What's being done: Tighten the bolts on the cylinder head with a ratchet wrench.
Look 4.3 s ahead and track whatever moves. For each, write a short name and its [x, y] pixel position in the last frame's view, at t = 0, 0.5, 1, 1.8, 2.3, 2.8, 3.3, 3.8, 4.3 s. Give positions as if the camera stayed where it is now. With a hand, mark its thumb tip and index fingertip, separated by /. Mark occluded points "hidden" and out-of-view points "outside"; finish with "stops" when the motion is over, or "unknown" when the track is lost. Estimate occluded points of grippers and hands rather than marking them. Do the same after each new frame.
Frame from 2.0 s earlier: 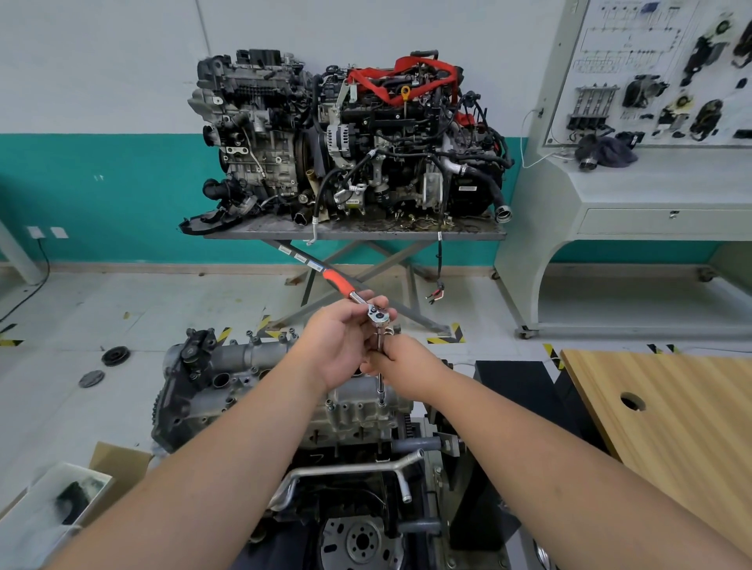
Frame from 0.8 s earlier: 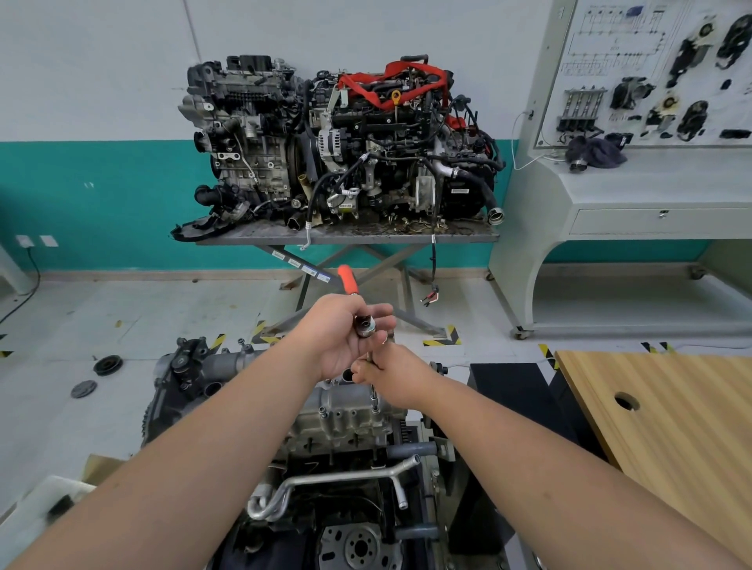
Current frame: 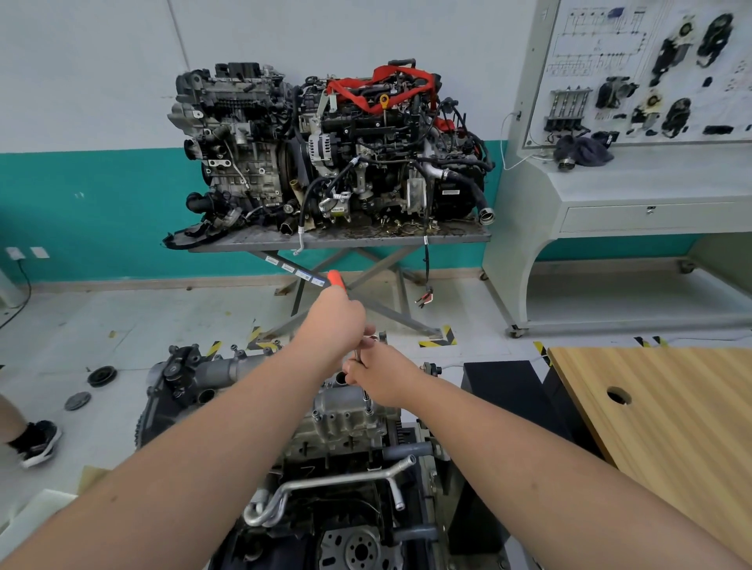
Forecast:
red-handled ratchet wrench with extension: [340, 288] [358, 293] [360, 362] [377, 300] [401, 324] [319, 374] [322, 311] [407, 320] [374, 369]
left hand: [345, 312]/[344, 296] [364, 309]/[367, 313] [380, 324]/[385, 319] [364, 305]/[390, 323] [365, 349]/[373, 363] unknown
right hand: [348, 361]/[356, 376] [352, 363]/[354, 370] [363, 367]/[352, 366] [346, 316]/[349, 322] [361, 322]/[353, 321] [329, 352]/[311, 329] [330, 318]/[334, 336] [366, 338]/[369, 324] [352, 356]/[332, 329]

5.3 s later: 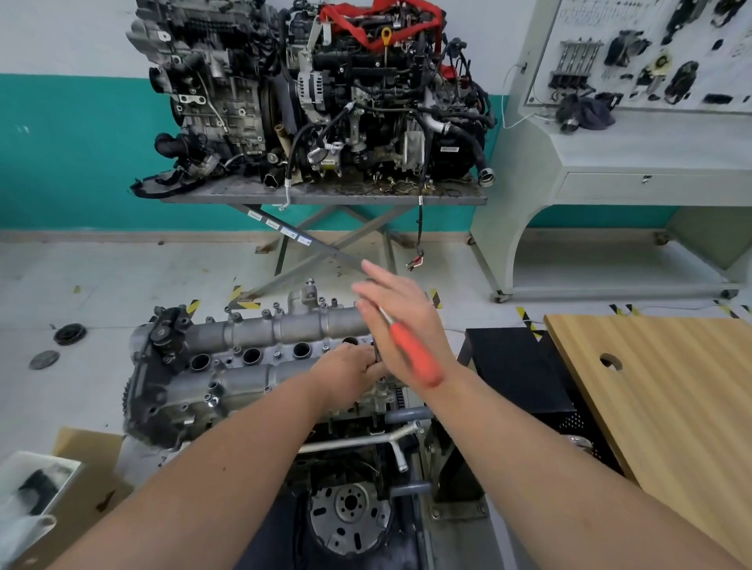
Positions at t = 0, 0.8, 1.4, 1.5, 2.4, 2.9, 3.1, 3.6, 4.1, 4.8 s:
red-handled ratchet wrench with extension: [395, 328] [378, 259] [348, 329] [328, 314] [430, 302] [347, 325] [335, 307] [351, 266] [430, 304] [332, 287]
left hand: [381, 367]/[371, 381] [388, 369]/[377, 381] [387, 366]/[385, 368] [388, 366]/[379, 370] [385, 367]/[370, 381] [389, 365]/[379, 373] [388, 365]/[375, 377] [387, 368]/[370, 386] [385, 365]/[375, 383] [390, 356]/[368, 381]
right hand: [362, 304]/[350, 285] [368, 277]/[362, 284] [358, 300]/[357, 284] [338, 311]/[345, 274] [374, 274]/[374, 279] [365, 297]/[363, 286] [345, 298]/[355, 275] [357, 283]/[352, 300] [384, 274]/[371, 257] [345, 281]/[355, 281]

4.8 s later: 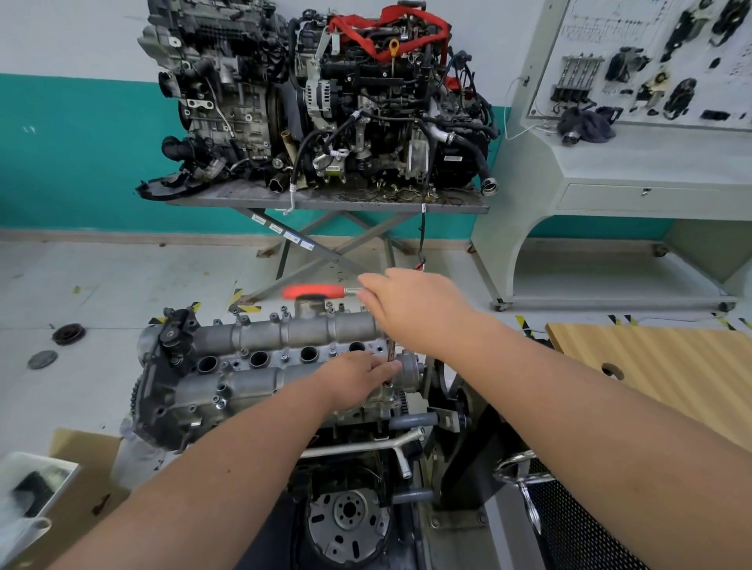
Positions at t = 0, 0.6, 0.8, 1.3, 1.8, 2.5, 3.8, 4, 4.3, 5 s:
red-handled ratchet wrench with extension: [343, 291] [430, 318] [382, 342] [335, 322] [439, 285] [341, 325] [348, 327] [339, 312] [358, 269] [383, 344]
left hand: [398, 362]/[376, 385] [392, 367]/[378, 387] [381, 380]/[382, 372] [395, 368]/[376, 389] [396, 368]/[386, 381] [395, 368]/[379, 388] [396, 369]/[386, 387] [396, 368]/[375, 387] [396, 367]/[374, 386] [386, 374]/[382, 376]
right hand: [358, 286]/[367, 286] [388, 283]/[376, 266] [369, 305]/[359, 290] [358, 308]/[344, 289] [386, 274]/[391, 279] [359, 310]/[347, 283] [372, 312]/[359, 286] [362, 301]/[349, 279] [375, 278]/[373, 300] [385, 316]/[364, 295]

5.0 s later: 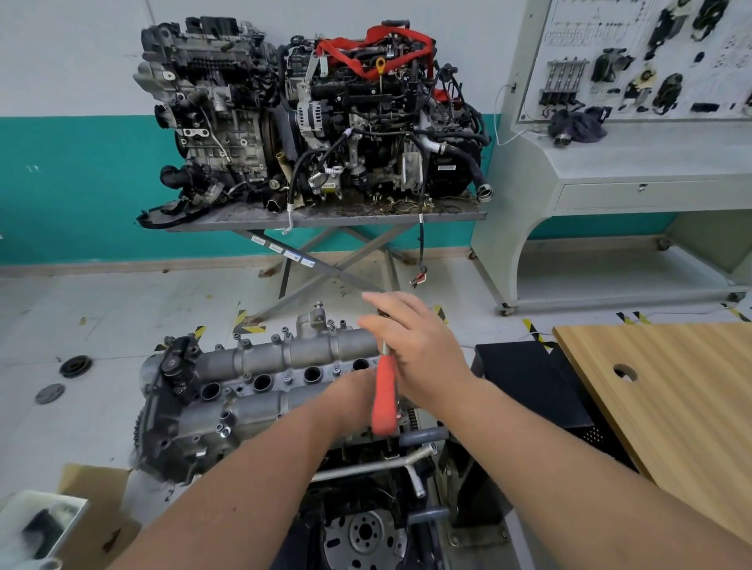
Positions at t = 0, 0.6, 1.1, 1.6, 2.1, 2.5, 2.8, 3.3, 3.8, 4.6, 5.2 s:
red-handled ratchet wrench with extension: [387, 361] [354, 289] [421, 344] [353, 352] [373, 284] [444, 324] [386, 355] [339, 304] [445, 313] [334, 327] [442, 321]
left hand: [392, 390]/[388, 393] [401, 384]/[379, 406] [394, 389]/[382, 407] [399, 387]/[393, 394] [401, 387]/[386, 407] [400, 385]/[386, 406] [389, 381]/[399, 385] [400, 386]/[382, 408] [401, 386]/[386, 405] stops
right hand: [386, 332]/[363, 313] [370, 298]/[371, 317] [376, 314]/[361, 293] [361, 342]/[348, 303] [365, 308]/[364, 314] [392, 295]/[379, 290] [385, 326]/[357, 305] [357, 301]/[368, 317] [393, 287]/[385, 282] [349, 320]/[355, 317] [386, 295]/[372, 289]

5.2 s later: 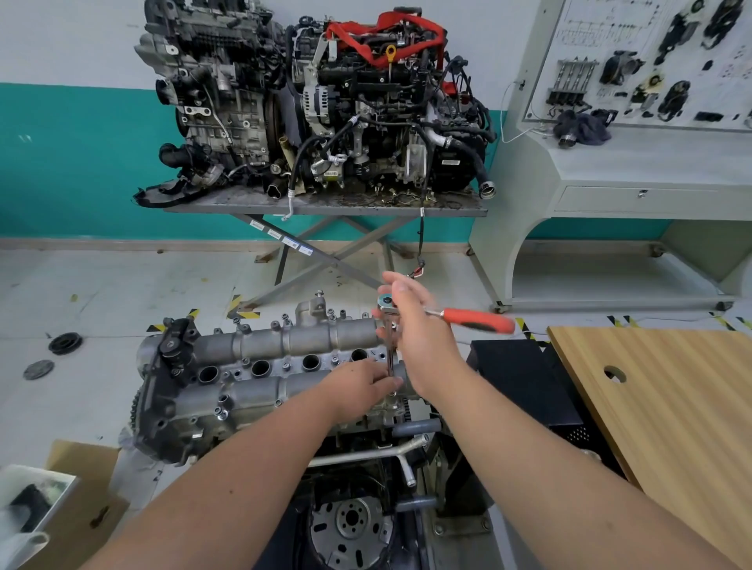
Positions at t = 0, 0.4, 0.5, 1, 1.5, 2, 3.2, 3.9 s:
red-handled ratchet wrench with extension: [444, 315] [383, 345] [377, 341] [355, 347] [359, 278] [451, 304] [372, 275] [385, 345]
left hand: [398, 378]/[383, 393] [391, 381]/[397, 375] [401, 379]/[401, 385] [394, 374]/[395, 377] [400, 368]/[378, 393] [398, 376]/[386, 393] [399, 379]/[380, 398] [393, 382]/[391, 387]
right hand: [391, 286]/[377, 280] [389, 325]/[369, 297] [386, 321]/[374, 294] [370, 336]/[354, 295] [377, 290]/[379, 309] [389, 292]/[387, 286] [376, 292]/[373, 304] [379, 311]/[367, 291]

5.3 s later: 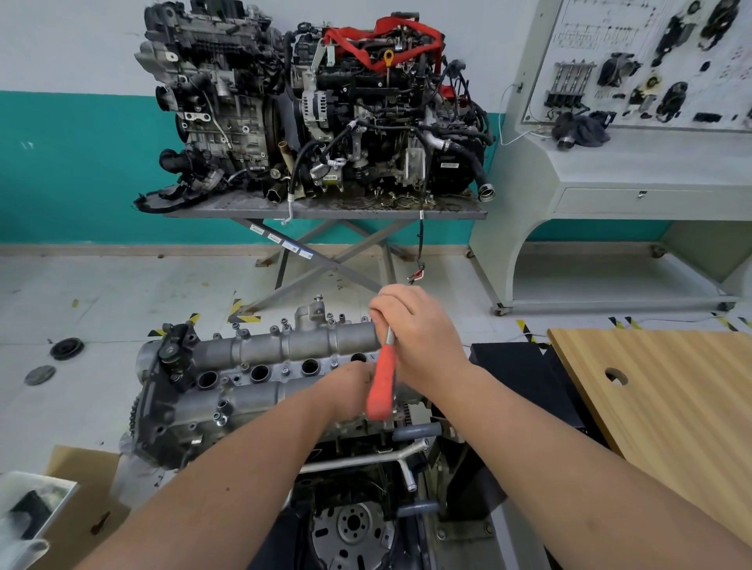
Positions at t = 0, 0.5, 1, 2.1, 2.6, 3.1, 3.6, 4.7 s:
red-handled ratchet wrench with extension: [388, 349] [363, 348] [346, 288] [456, 305] [425, 336] [341, 326] [447, 294] [340, 323]
left hand: [393, 379]/[388, 394] [397, 374]/[398, 379] [398, 375]/[379, 399] [398, 376]/[385, 397] [397, 379]/[392, 397] [398, 376]/[389, 394] [401, 381]/[397, 394] [399, 378]/[391, 398]
right hand: [382, 308]/[378, 303] [366, 337]/[361, 291] [364, 291]/[372, 316] [425, 283]/[385, 288] [382, 306]/[371, 283] [353, 320]/[369, 303] [400, 300]/[404, 302] [380, 314]/[377, 306]

